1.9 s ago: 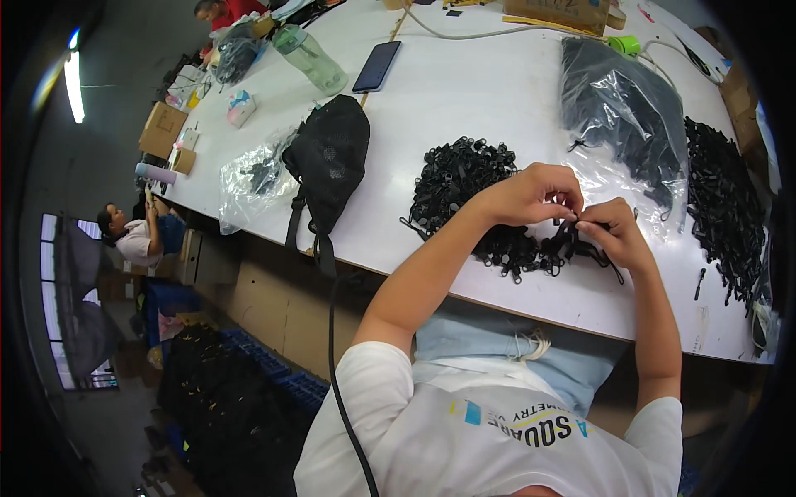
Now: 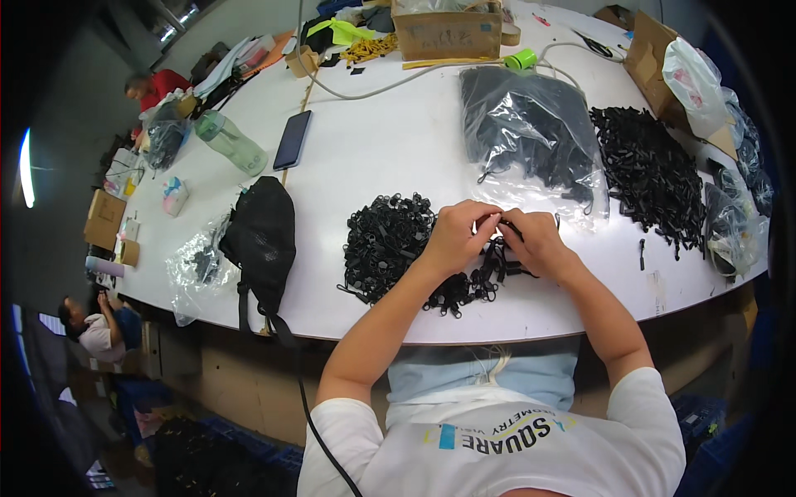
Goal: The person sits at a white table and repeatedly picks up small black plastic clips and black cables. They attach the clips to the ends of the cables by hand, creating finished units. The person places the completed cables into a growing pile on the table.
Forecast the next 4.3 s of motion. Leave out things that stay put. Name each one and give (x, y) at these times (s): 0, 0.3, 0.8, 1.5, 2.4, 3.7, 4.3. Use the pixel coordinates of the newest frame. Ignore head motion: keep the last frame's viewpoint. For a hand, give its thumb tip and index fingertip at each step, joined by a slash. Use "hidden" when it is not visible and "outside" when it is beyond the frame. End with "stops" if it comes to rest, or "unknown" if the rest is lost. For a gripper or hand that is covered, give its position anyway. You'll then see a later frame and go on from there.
small black clip: (496, 219) (491, 217) (492, 217) (495, 225) (510, 228) hidden hidden
left hand: (494, 217)/(498, 210) (488, 212)/(489, 207) (490, 216)/(492, 210) (497, 229)/(503, 213) (514, 235)/(506, 225) (425, 185)/(408, 192) (439, 214)/(442, 205)
right hand: (500, 229)/(501, 218) (501, 235)/(501, 227) (499, 232)/(501, 225) (504, 229)/(509, 225) (506, 244)/(514, 242) (650, 174)/(652, 180) (616, 100)/(619, 110)

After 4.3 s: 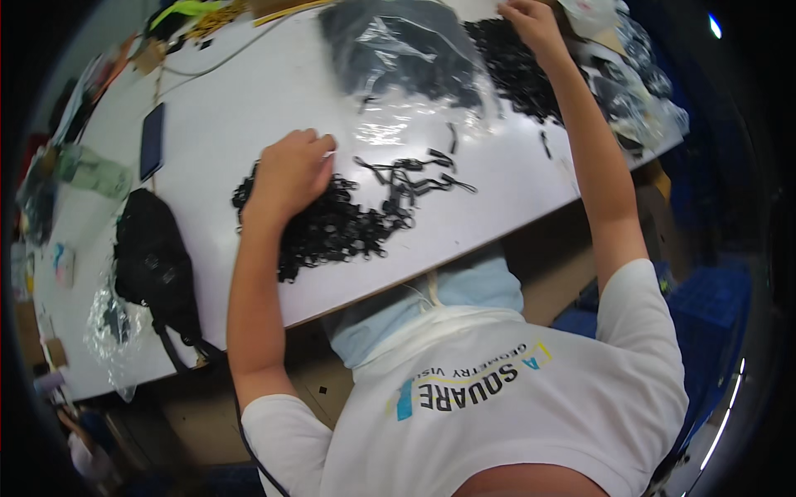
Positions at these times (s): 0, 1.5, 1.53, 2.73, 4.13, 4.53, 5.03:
black cord zipper pull: hidden (200, 67) (213, 61) (395, 133) (389, 152) (356, 164) (359, 156)
small black clip: hidden hidden hidden hidden (355, 177) (355, 166) (353, 156)
left hand: (322, 159)/(323, 149) (350, 162)/(336, 159) (348, 162)/(333, 158) (358, 198)/(353, 178) (351, 175)/(346, 172) (352, 160)/(346, 166) (353, 146)/(356, 165)
right hand: (491, 6)/(494, 15) (199, 79)/(200, 69) (210, 73)/(214, 62) (387, 136)/(395, 133) (373, 162)/(374, 154) (372, 175)/(372, 172) (363, 170)/(369, 159)

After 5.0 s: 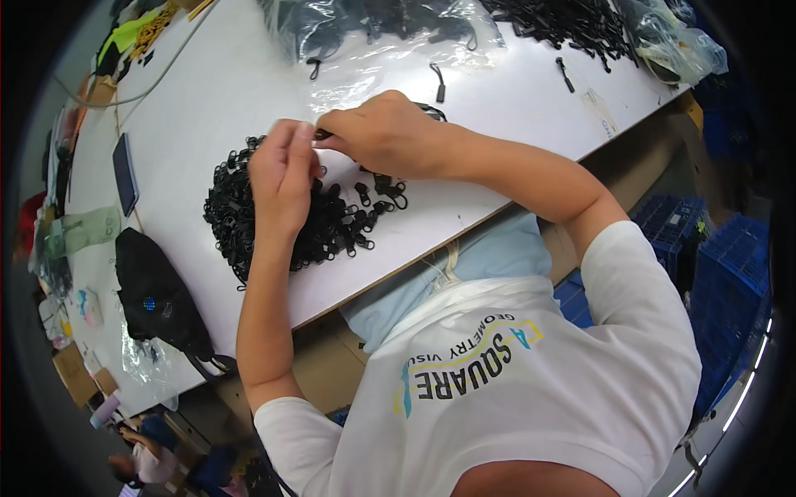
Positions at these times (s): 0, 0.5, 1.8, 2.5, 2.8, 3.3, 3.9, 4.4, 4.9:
black cord zipper pull: (322, 134) (349, 146) (335, 141) (311, 145) hidden hidden hidden hidden hidden
small black clip: (313, 137) (330, 145) (331, 147) (302, 144) hidden hidden hidden hidden hidden
black cord zipper pull: hidden hidden hidden hidden hidden hidden (354, 60) (360, 51) (347, 80)
left hand: (308, 127)/(322, 145) (319, 129)/(332, 129) (330, 149)/(325, 142) (296, 140)/(302, 130) (284, 166)/(277, 181) (260, 150)/(265, 160) (331, 165)/(322, 156) (349, 204)/(353, 180) (345, 198)/(350, 184)
right hand: (332, 148)/(336, 133) (350, 156)/(357, 143) (334, 158)/(353, 139) (322, 160)/(346, 147) (338, 170)/(355, 156) outside (351, 66)/(325, 51) (347, 75)/(334, 90) (335, 103)/(332, 96)

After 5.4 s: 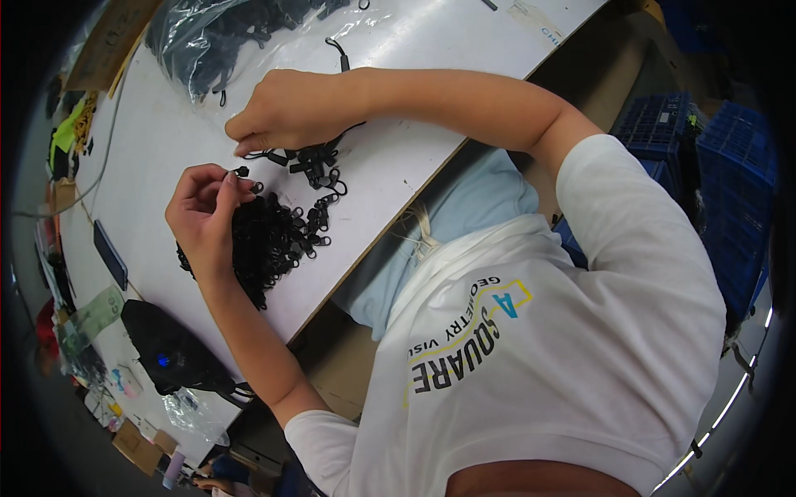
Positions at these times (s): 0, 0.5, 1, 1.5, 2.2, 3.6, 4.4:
black cord zipper pull: (238, 133) (240, 165) (235, 170) (233, 167) (225, 159) (246, 165) (237, 167)
small black clip: (241, 171) (235, 170) (231, 172) (227, 171) (218, 167) (240, 169) (225, 170)
left hand: (232, 172)/(229, 172) (223, 165)/(224, 174) (223, 165)/(228, 172) (220, 162)/(244, 177) (202, 166)/(227, 168) (239, 171)/(240, 154) (227, 170)/(224, 171)
right hand: (244, 159)/(264, 136) (257, 177)/(270, 147) (244, 181)/(260, 156) (242, 187)/(256, 154) (241, 183)/(243, 156) (269, 164)/(260, 152) (266, 169)/(265, 151)

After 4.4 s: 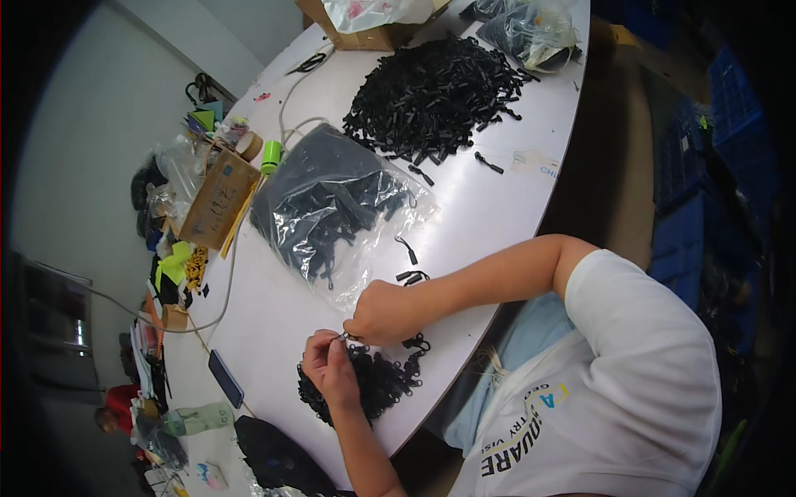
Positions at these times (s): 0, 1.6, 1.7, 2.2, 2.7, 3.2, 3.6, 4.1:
small black clip: (341, 338) (340, 343) (340, 343) hidden hidden hidden hidden (352, 352)
left hand: (342, 338)/(340, 338) (338, 344)/(340, 352) (338, 343)/(340, 352) (333, 342)/(337, 350) (332, 341)/(335, 348) (332, 341)/(334, 347) (337, 342)/(336, 342) (366, 340)/(363, 341)
right hand: (369, 337)/(367, 324) (365, 338)/(366, 323) (366, 339)/(366, 322) (356, 330)/(373, 312) (354, 326)/(372, 308) (357, 327)/(371, 310) (358, 328)/(369, 313) (362, 343)/(368, 332)

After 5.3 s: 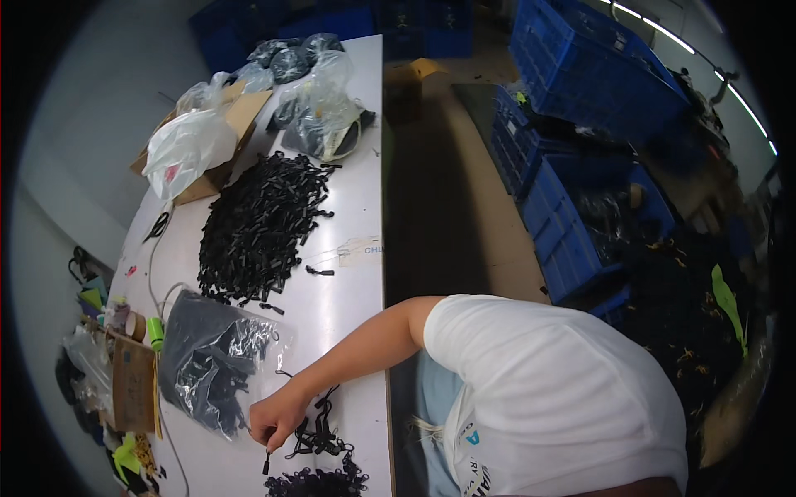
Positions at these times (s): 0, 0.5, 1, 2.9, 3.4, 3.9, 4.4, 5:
bunch of black cord pulls: (316, 432) (316, 432) (316, 432) (273, 423) (286, 436) (294, 437) hidden hidden
black cord zipper pull: hidden hidden hidden (277, 439) (284, 455) (292, 453) (295, 453) (299, 458)
small black clip: hidden hidden hidden hidden (300, 472) (286, 461) stops
left hand: outside outside (254, 488)/(261, 492) (309, 480)/(295, 478) (304, 477)/(294, 484) (298, 478)/(292, 481) (291, 475)/(286, 473) (300, 473)/(296, 475)
right hand: (275, 454)/(278, 444) (217, 361)/(214, 342) (310, 441)/(269, 438) (277, 436)/(285, 420) (289, 456)/(281, 459) (295, 453)/(294, 448) (301, 453)/(293, 455) (306, 453)/(296, 454)

